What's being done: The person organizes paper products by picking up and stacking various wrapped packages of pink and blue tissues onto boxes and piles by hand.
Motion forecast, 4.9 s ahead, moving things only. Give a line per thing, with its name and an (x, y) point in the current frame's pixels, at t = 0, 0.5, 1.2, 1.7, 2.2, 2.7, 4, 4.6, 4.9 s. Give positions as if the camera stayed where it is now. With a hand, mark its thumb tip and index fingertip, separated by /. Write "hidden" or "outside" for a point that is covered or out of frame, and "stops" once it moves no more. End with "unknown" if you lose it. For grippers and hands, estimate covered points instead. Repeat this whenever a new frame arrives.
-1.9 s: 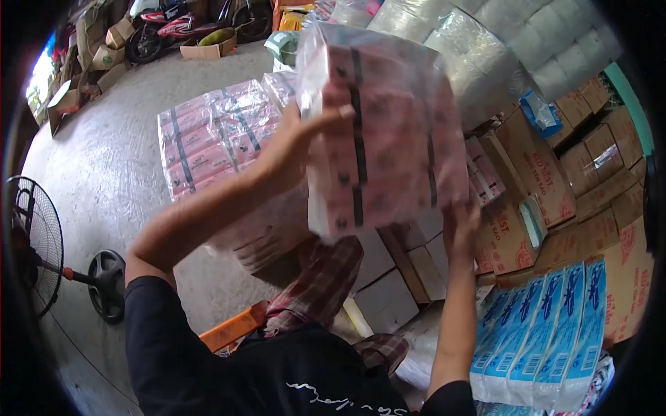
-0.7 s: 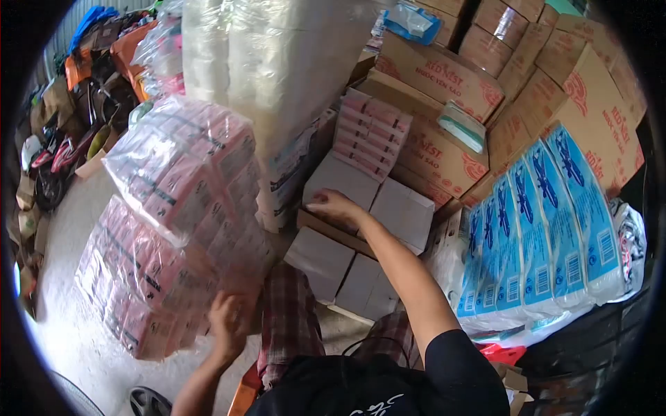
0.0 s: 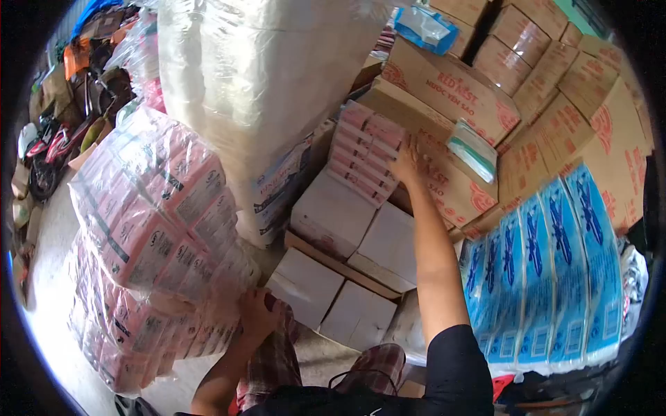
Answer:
pink wrapped tissue bundle: (366, 152) (361, 162) (324, 349) outside (70, 352) (77, 305) (100, 283) stops
blue airplane-print tissue pack: (597, 250) (597, 250) (597, 250) (597, 250) (597, 250) (597, 250) (597, 250) (601, 272) (598, 264)
left hand: (277, 303)/(268, 292) (283, 303)/(274, 294) (300, 331)/(269, 290) outside/(208, 384) unknown
right hand: (389, 161)/(408, 131) (386, 180)/(397, 150) (395, 324)/(409, 276) outside/(487, 396) outside/(156, 386) (132, 364)/(123, 334) (263, 372)/(254, 346) unknown

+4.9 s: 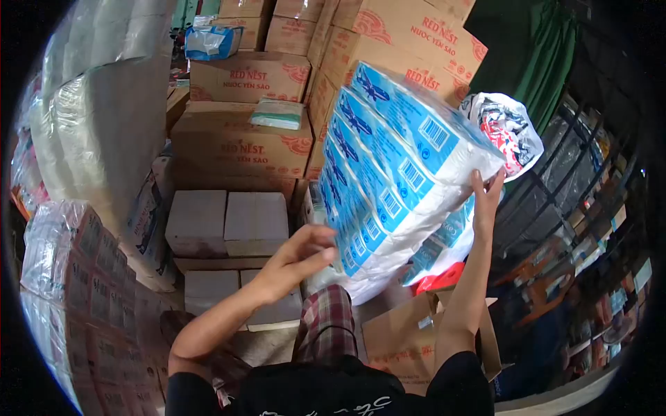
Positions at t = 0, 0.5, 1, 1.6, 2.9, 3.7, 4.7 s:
blue airplane-print tissue pack: (425, 120) (391, 123) (365, 124) (249, 234) (226, 209) (229, 233) (229, 233)
left hand: (330, 251)/(334, 234) (352, 96)/(357, 120) (327, 124)/(318, 120) (211, 284)/(228, 273) (240, 209)/(237, 235) (253, 287)/(257, 294) (356, 158)/(364, 163)
right hand: (475, 172)/(497, 162) (411, 215)/(463, 167) (430, 164)/(388, 150) (293, 277)/(294, 244) (306, 289)/(312, 283) (377, 271)/(378, 274) (458, 232)/(439, 217)

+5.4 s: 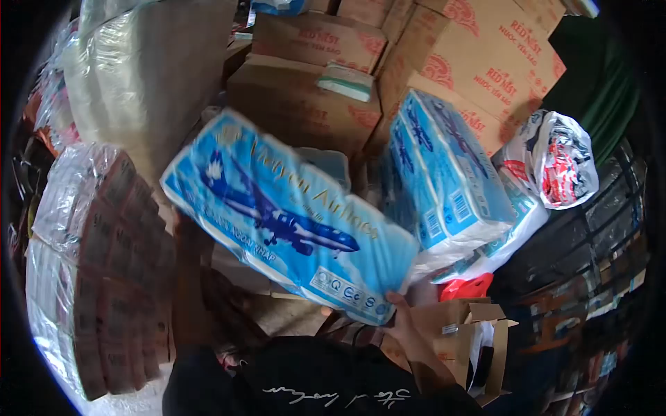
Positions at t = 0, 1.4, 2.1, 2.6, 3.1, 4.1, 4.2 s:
blue airplane-print tissue pack: (291, 216) (275, 155) (278, 180) stops
blue airplane-print tissue pack: (456, 166) (456, 166) (456, 166) (452, 170) (453, 173) (462, 218) (461, 214)
left hand: (174, 208)/(195, 192) (213, 158)/(206, 165) (241, 234)/(244, 237) (322, 252)/(325, 256) (453, 191)/(418, 176) (389, 140)/(394, 151) (385, 145)/(387, 153)
right hand: (388, 295)/(378, 283) (344, 175)/(353, 181) (353, 247)/(349, 232) (512, 211)/(513, 213) (464, 266)/(455, 257) (528, 308)/(522, 292) (529, 303)/(526, 289)

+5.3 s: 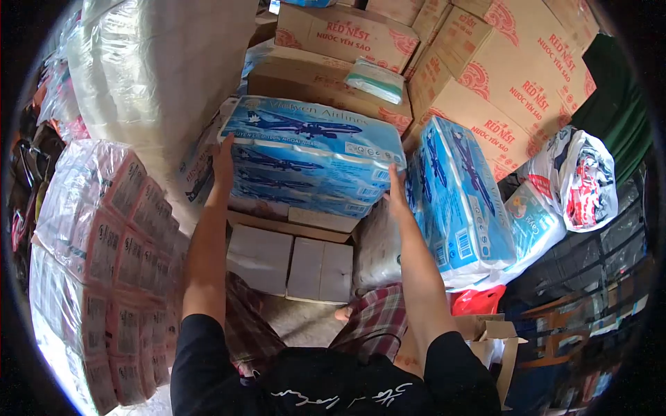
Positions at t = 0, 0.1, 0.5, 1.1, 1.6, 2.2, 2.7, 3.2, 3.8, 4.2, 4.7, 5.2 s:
blue airplane-print tissue pack: (466, 196) (466, 196) (466, 196) (464, 206) (454, 214) (469, 261) (462, 268) (333, 140) (314, 115) (315, 115) (323, 118) (323, 118)
blue airplane-print tissue pack: (433, 218) (433, 218) (433, 218) (433, 218) (433, 218) (433, 218) (433, 218) (433, 218) (433, 218) (433, 218) (455, 214) (450, 222)
left hand: (229, 137)/(220, 138) (229, 137)/(221, 136) (228, 150)/(223, 150) (362, 272)/(363, 273) (428, 241)/(422, 240) (424, 216)/(415, 216) (364, 235)/(380, 231) (217, 138)/(228, 133) (229, 104)/(227, 108) (225, 103)/(219, 109) (257, 206)/(257, 205) (416, 255)/(408, 261)
right hand: (395, 165)/(400, 166) (394, 164)/(398, 165) (382, 182)/(387, 178) (509, 246)/(518, 241) (431, 306)/(422, 298) (505, 342)/(496, 324) (533, 346)/(524, 327) (453, 188)/(439, 177) (416, 131)/(407, 129) (414, 133)/(406, 131) (461, 197)/(465, 195) (463, 265)/(472, 262)

